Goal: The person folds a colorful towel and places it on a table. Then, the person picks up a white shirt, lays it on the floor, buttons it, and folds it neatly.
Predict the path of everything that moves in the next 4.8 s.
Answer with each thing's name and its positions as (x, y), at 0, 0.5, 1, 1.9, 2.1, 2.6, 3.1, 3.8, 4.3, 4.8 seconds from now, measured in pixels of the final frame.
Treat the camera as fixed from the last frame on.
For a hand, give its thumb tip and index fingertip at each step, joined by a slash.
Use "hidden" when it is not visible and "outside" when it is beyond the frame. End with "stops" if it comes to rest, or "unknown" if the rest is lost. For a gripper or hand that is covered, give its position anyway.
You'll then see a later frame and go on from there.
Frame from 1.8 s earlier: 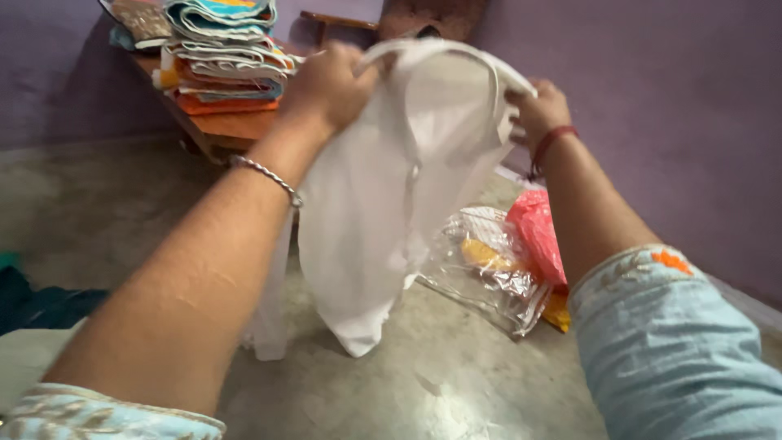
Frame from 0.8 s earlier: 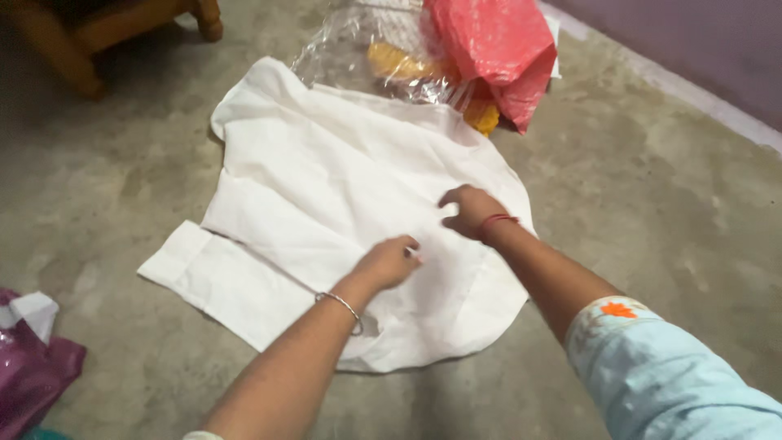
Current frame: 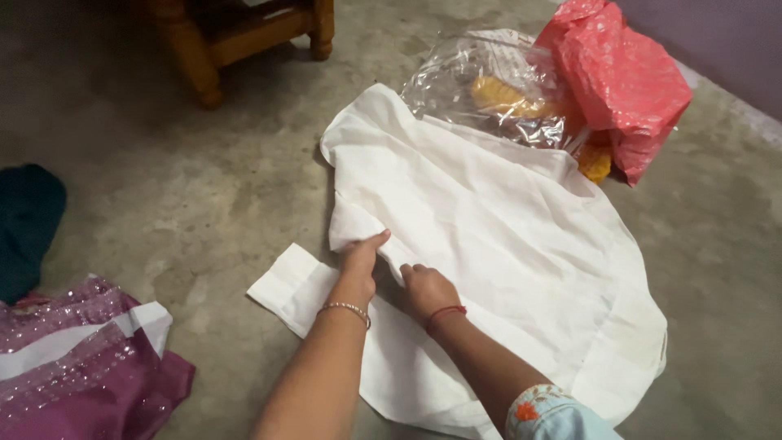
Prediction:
white shirt: (483, 251) (461, 247) (456, 235) (435, 224) (451, 231) (450, 243) (463, 226) (447, 232) (462, 230) (471, 228)
left hand: (386, 234)/(375, 240) (293, 220)/(258, 200) (316, 249)/(334, 237) (486, 370)/(473, 357) (488, 308)/(478, 301) (408, 335)/(404, 335) (522, 270)/(497, 236) (475, 241)/(463, 250) (326, 260)/(296, 269) (335, 211)/(291, 201)
right hand: (399, 290)/(403, 278) (392, 294)/(394, 267) (376, 294)/(372, 264) (511, 332)/(501, 314) (509, 336)/(490, 295) (506, 352)/(496, 327) (501, 286)/(496, 279) (508, 265)/(505, 241) (403, 337)/(415, 280) (437, 295)/(434, 281)

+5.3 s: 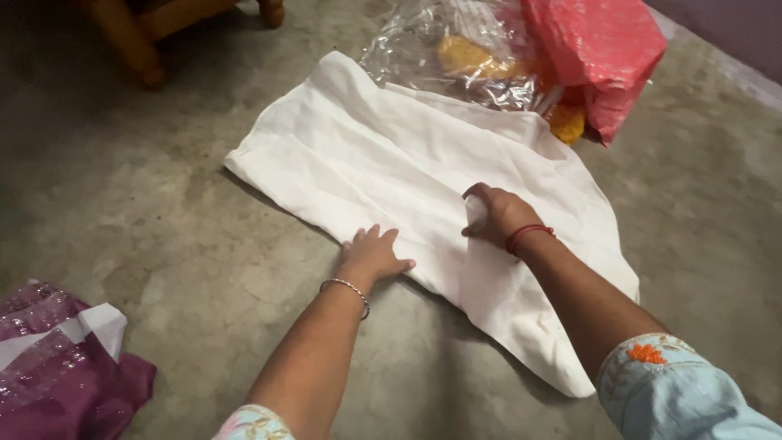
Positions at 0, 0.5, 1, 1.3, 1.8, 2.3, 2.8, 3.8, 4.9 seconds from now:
white shirt: (446, 202) (448, 201) (445, 198) (424, 191) (470, 206) (459, 185) (442, 185) (432, 171) (424, 191)
left hand: (411, 265)/(394, 231) (503, 286)/(498, 256) (499, 295)/(506, 271) (477, 276)/(477, 255) (431, 274)/(440, 255) (368, 202)/(357, 187) (290, 178)/(276, 185) (362, 182)/(365, 180) (503, 279)/(494, 276)
right hand: (466, 233)/(469, 198) (571, 226)/(590, 172) (541, 296)/(547, 288) (578, 277)/(580, 260) (462, 281)/(455, 259) (375, 208)/(386, 201) (313, 188)/(316, 170) (429, 236)/(442, 218) (558, 247)/(555, 240)

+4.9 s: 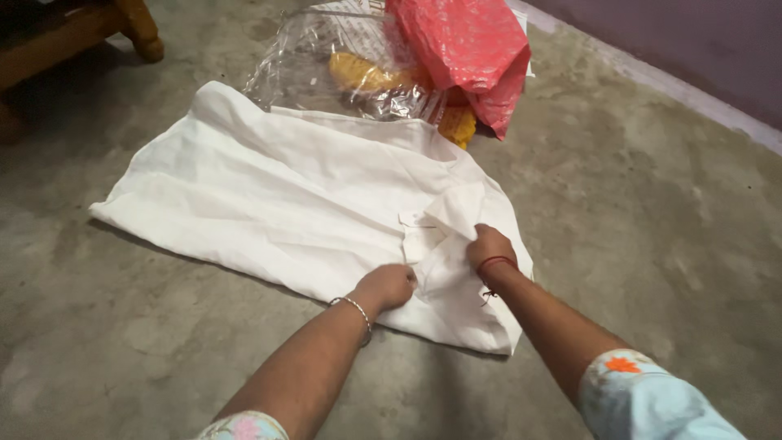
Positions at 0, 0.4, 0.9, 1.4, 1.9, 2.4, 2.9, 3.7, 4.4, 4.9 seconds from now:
white shirt: (330, 208) (314, 207) (328, 219) (344, 220) (352, 209) (359, 209) (353, 206) (342, 244) (350, 250) (350, 258)
left hand: (420, 283)/(416, 280) (452, 204)/(398, 174) (368, 176)/(356, 114) (311, 208)/(274, 160) (295, 232)/(278, 193) (245, 234)/(217, 221) (291, 292)/(298, 238) (328, 282)/(329, 255) (318, 257)/(298, 230) (289, 259)/(283, 243)
right hand: (468, 242)/(467, 235) (461, 291)/(449, 288) (477, 294)/(467, 281) (471, 315)/(437, 285) (400, 280)/(381, 253) (367, 260)/(367, 249) (323, 296)/(326, 242) (348, 265)/(346, 238) (346, 236)/(350, 205) (328, 191)/(326, 172)

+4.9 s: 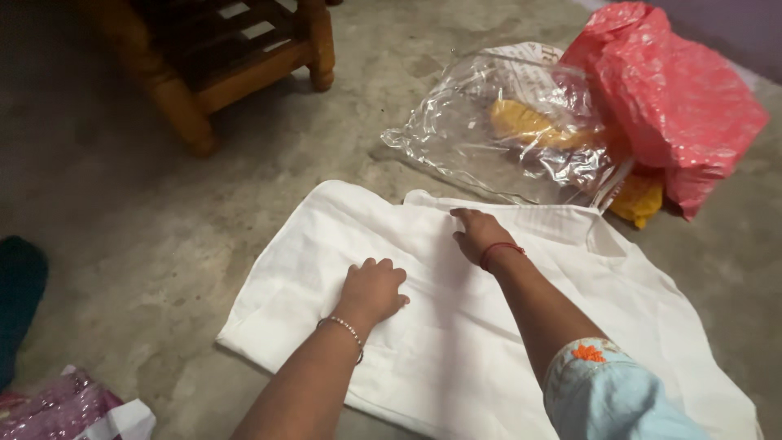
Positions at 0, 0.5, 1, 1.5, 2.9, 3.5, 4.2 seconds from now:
white shirt: (470, 318) (463, 297) (470, 296) (489, 325) (478, 311) (480, 309) (467, 318)
left hand: (403, 306)/(398, 285) (395, 299)/(383, 239) (381, 281)/(369, 238) (361, 241)/(272, 233) (313, 243)/(320, 231) (317, 217)/(311, 195) (549, 306)/(538, 267)
right hand: (453, 235)/(452, 211) (440, 205)/(446, 189) (425, 222)/(415, 189) (394, 302)/(361, 277) (376, 257)/(374, 243) (385, 267)/(379, 221) (554, 276)/(549, 259)

